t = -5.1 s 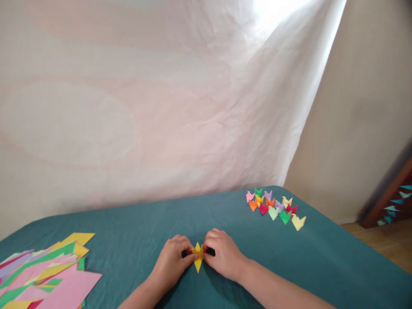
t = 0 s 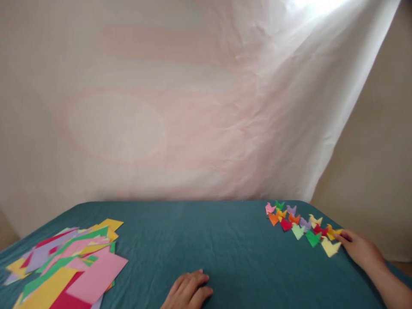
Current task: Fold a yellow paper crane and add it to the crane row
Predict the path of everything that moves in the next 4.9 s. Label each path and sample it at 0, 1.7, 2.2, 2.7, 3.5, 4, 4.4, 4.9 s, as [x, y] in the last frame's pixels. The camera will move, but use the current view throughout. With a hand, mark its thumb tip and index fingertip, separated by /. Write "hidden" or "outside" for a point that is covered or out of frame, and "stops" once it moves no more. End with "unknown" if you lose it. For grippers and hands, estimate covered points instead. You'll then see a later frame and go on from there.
pink square paper sheet: [98, 276] [98, 276] [98, 279] [137, 283] [213, 291] [214, 306] stops

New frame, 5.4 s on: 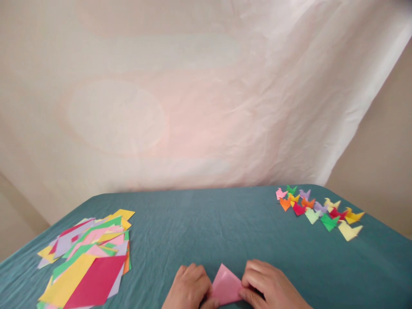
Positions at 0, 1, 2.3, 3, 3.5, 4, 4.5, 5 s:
pink square paper sheet: [225, 287] [217, 232] [223, 235] [224, 236] [223, 236] [222, 235] [222, 235] [220, 246]
left hand: [218, 301]/[210, 297] [213, 221]/[221, 224] [227, 233]/[228, 239] [226, 231]/[231, 238] [226, 231]/[232, 238] [222, 228]/[225, 239] [222, 228]/[226, 237] [221, 234]/[222, 244]
right hand: [243, 292]/[248, 296] [231, 235]/[228, 237] [229, 232]/[231, 240] [230, 232]/[232, 239] [230, 232]/[232, 239] [229, 230]/[231, 237] [230, 233]/[223, 227] [227, 237]/[225, 244]

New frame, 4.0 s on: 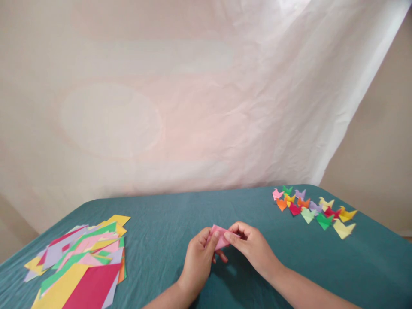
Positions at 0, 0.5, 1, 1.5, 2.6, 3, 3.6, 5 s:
pink square paper sheet: [220, 238] [220, 238] [219, 250] [218, 263] [216, 263] [216, 264] [219, 264] [228, 252]
left hand: [220, 231]/[223, 242] [220, 231]/[225, 240] [220, 237]/[220, 248] [214, 250]/[217, 254] [212, 265]/[223, 261] [212, 277]/[223, 261] [205, 283]/[222, 256] [208, 257]/[223, 236]
right hand: [227, 233]/[229, 240] [228, 236]/[222, 230] [225, 240]/[223, 247] [227, 253]/[225, 257] [228, 277]/[222, 275] [230, 281]/[220, 277] [245, 266]/[242, 274] [237, 248]/[227, 239]

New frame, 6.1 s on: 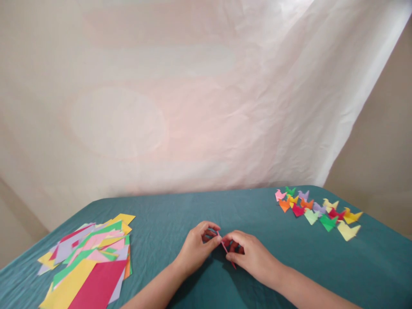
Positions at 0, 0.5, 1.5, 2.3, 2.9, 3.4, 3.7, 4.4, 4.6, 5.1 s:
pink square paper sheet: [225, 247] [225, 244] [227, 288] [227, 283] [227, 285] [217, 269] [215, 238] [224, 242] stops
left hand: [220, 237]/[221, 232] [212, 242]/[221, 235] unknown
right hand: [230, 257]/[223, 249] [237, 248]/[224, 224] [244, 294]/[248, 303] [248, 285]/[250, 293] [245, 284]/[250, 292] [240, 270]/[232, 273] [228, 243]/[225, 248] [230, 238]/[233, 245] [230, 237]/[232, 244] [230, 238]/[235, 246]

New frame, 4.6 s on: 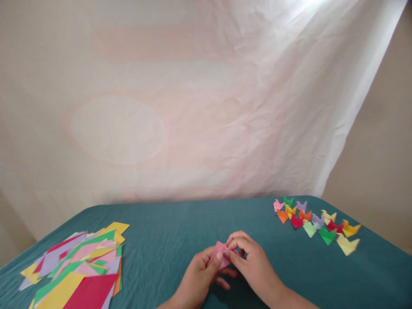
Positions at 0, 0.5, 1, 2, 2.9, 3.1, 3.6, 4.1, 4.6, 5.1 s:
pink square paper sheet: [221, 255] [221, 255] [222, 257] [227, 268] [225, 264] [226, 264] [225, 265] [221, 257] [219, 253] [221, 256]
left hand: [224, 252]/[233, 254] [226, 254]/[230, 257] [228, 256]/[232, 267] [232, 260]/[232, 284] [228, 268]/[227, 280] [224, 267]/[223, 276] [222, 267]/[219, 275] [222, 249]/[224, 258] [218, 245]/[222, 254] [221, 248]/[225, 256]
right hand: [227, 250]/[229, 257] [227, 251]/[232, 260] [228, 253]/[231, 260] [227, 254]/[220, 255] [228, 250]/[228, 259] [229, 248]/[229, 256] [230, 248]/[225, 242] [230, 251]/[229, 256] [230, 250]/[231, 256] [231, 249]/[231, 258]

